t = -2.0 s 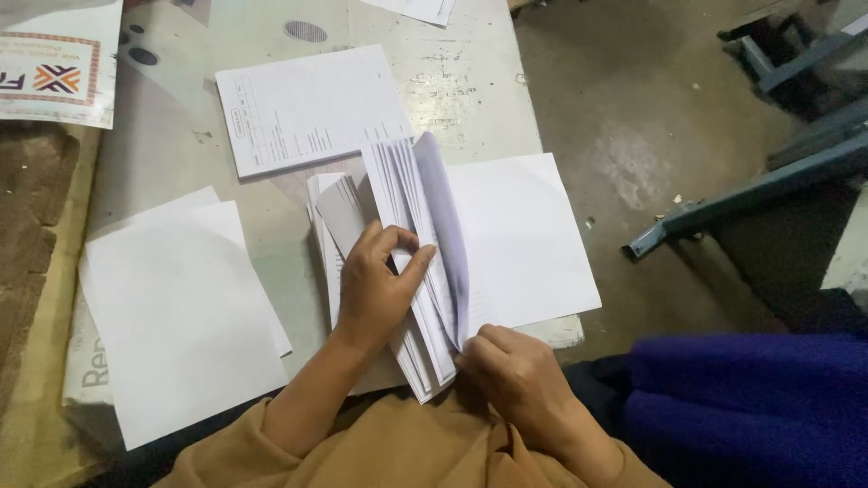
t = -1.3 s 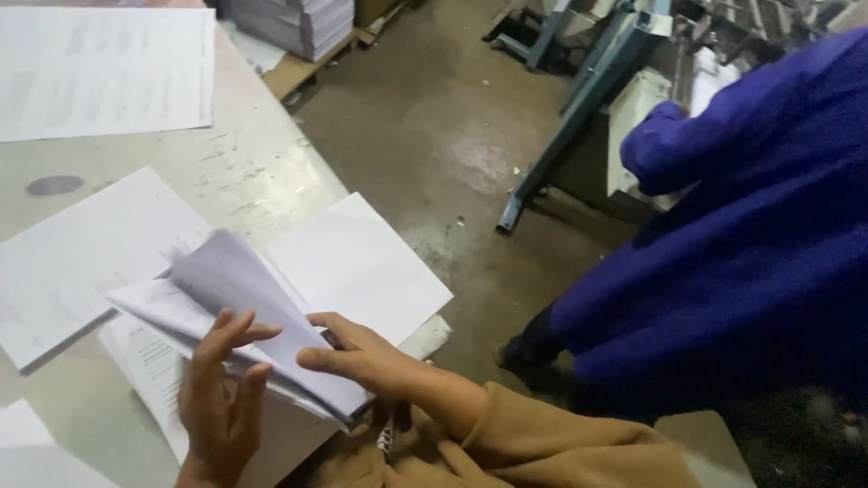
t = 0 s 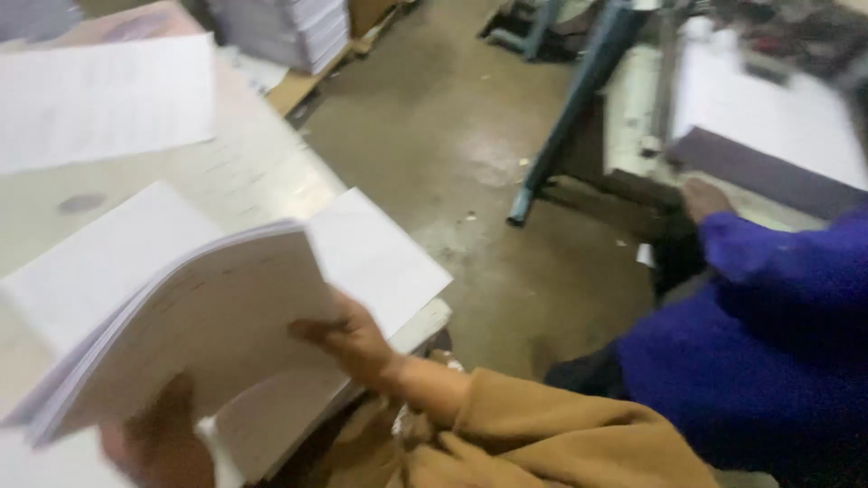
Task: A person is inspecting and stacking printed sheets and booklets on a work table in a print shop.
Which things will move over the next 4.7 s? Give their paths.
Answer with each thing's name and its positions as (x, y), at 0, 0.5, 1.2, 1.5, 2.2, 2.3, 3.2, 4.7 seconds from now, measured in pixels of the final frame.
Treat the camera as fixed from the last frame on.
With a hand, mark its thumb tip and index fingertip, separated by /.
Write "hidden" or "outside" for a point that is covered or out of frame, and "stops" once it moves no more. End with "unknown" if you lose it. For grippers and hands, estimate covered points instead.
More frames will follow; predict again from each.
bundle of printed lesson plan sheets: (197, 339) (281, 310) (222, 324) (238, 339) (317, 313) (270, 324) (274, 338) (301, 310)
left hand: (186, 372)/(136, 363) (185, 389)/(149, 373) (189, 405)/(170, 392) (137, 459)/(154, 424) (133, 471)/(175, 409) (123, 461)/(165, 376) (192, 407)/(184, 377) (110, 341)/(88, 314)
right hand: (295, 329)/(293, 307) (284, 337)/(295, 305) (290, 355)/(296, 338) (307, 370)/(311, 339) (340, 364)/(323, 329) (343, 355)/(342, 323) (301, 366)/(315, 331) (323, 350)/(328, 326)

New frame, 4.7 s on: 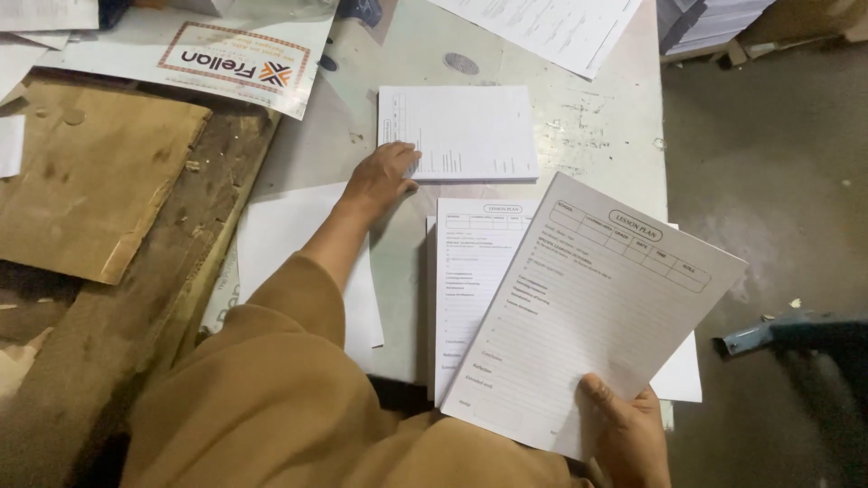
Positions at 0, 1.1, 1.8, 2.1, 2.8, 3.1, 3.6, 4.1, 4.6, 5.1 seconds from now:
bundle of printed lesson plan sheets: (590, 319) (563, 323) (763, 329) (819, 359) (557, 291) (556, 314) (534, 292) (546, 335) (540, 336) (540, 332)
left hand: (410, 186)/(416, 156) (392, 173)/(413, 161) unknown
right hand: (588, 377)/(594, 350) (587, 372)/(584, 346) (740, 401)/(738, 405) (793, 407)/(793, 411) (628, 380)/(642, 360) (610, 363)/(624, 352) (601, 400)/(598, 357) (590, 413)/(587, 381) (608, 413)/(601, 436) (591, 448)/(618, 484)

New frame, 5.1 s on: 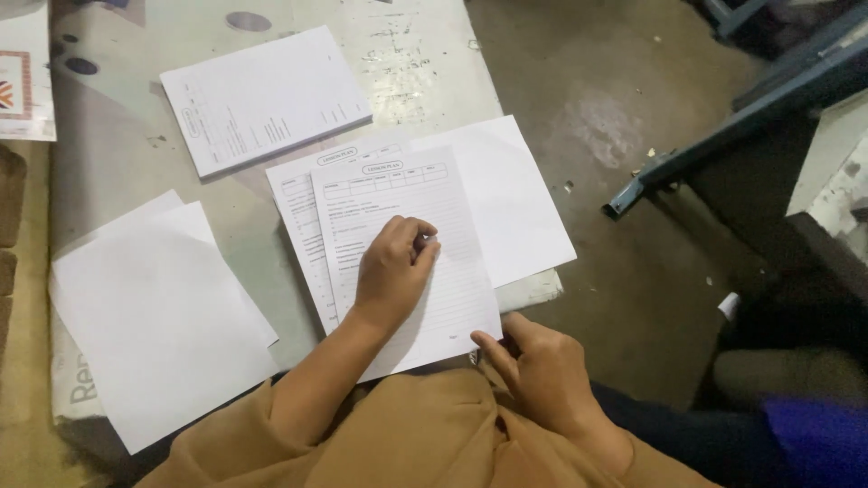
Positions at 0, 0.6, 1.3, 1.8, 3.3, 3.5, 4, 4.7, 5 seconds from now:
left hand: (432, 244)/(432, 239) (426, 235)/(426, 226) (433, 245)/(400, 199) (431, 252)/(395, 196) (425, 248)/(381, 185) (424, 247)/(374, 181) (406, 243)/(409, 204) (428, 250)/(401, 223) (423, 247)/(401, 223)
right hand: (481, 339)/(514, 356) (468, 343)/(495, 359) (463, 368)/(484, 370) (480, 364)/(485, 372) (454, 358)/(488, 371) (451, 359)/(486, 371) (463, 359)/(488, 370) stops

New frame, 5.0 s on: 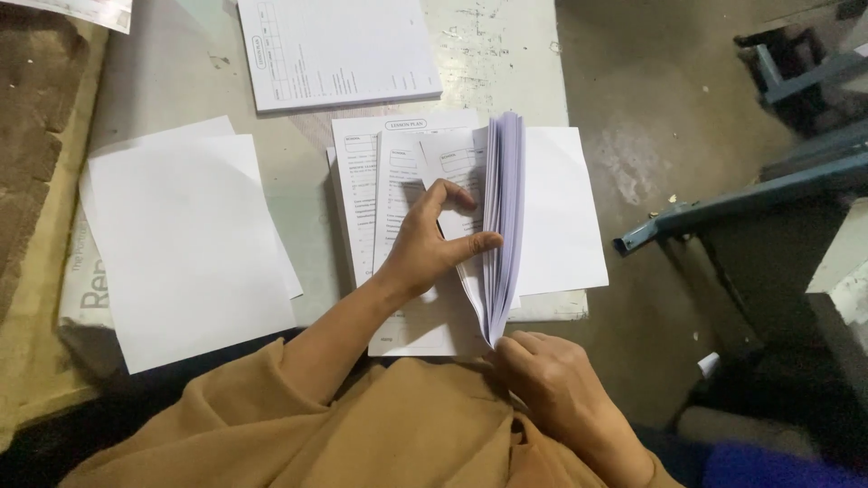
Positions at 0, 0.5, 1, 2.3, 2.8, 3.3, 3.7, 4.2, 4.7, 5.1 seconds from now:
left hand: (497, 238)/(471, 208) (497, 238)/(470, 209) (471, 229)/(481, 184) (494, 234)/(467, 217) (465, 228)/(456, 191) (505, 244)/(472, 218) (504, 239)/(473, 220) (485, 232)/(467, 208) (481, 230)/(491, 196) (506, 239)/(477, 204)
right hand: (494, 360)/(524, 376) (500, 356)/(530, 377) (504, 363)/(522, 378) (494, 357)/(531, 377) (513, 350)/(527, 355) (502, 365)/(521, 375) (504, 361)/(519, 374) (506, 352)/(529, 371) (503, 350)/(521, 371) (505, 357)/(516, 371)

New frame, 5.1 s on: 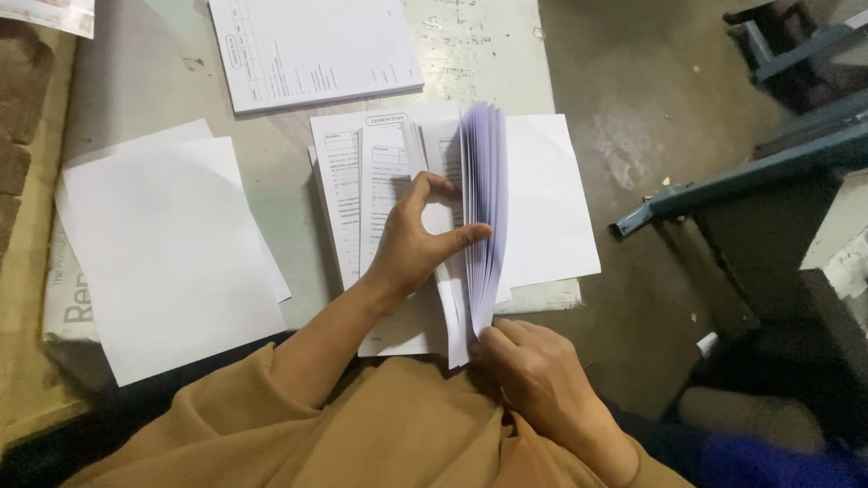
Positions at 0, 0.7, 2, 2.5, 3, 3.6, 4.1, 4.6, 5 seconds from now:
left hand: (486, 232)/(458, 197) (462, 221)/(431, 161) (485, 229)/(458, 205) (460, 224)/(436, 163) (477, 219)/(463, 197) (483, 230)/(457, 199) (483, 229)/(456, 199) (474, 224)/(455, 198) (453, 224)/(456, 160)
right hand: (493, 350)/(504, 364) (492, 340)/(521, 356) (492, 346)/(507, 364) (491, 340)/(516, 358) (486, 345)/(509, 364) (497, 348)/(501, 365) (487, 343)/(507, 365) (493, 345)/(507, 366) (496, 334)/(525, 356)

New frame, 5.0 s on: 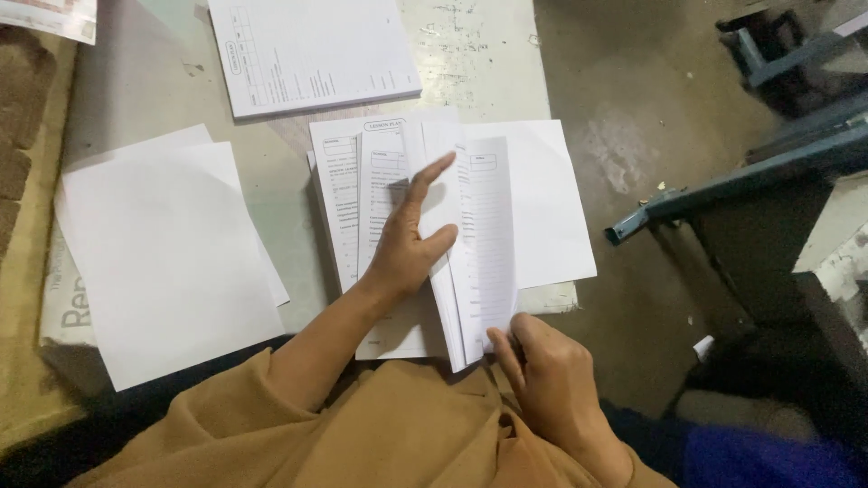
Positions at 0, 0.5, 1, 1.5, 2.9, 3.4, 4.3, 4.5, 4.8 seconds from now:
left hand: (450, 228)/(453, 165) (485, 236)/(455, 204) (481, 234)/(454, 202) (452, 231)/(434, 159) (485, 242)/(446, 172) (472, 240)/(444, 171) (490, 242)/(452, 172) stops
right hand: (493, 336)/(523, 358) (482, 346)/(496, 364) (481, 343)/(506, 365) (493, 339)/(526, 355) (478, 341)/(503, 363) stops

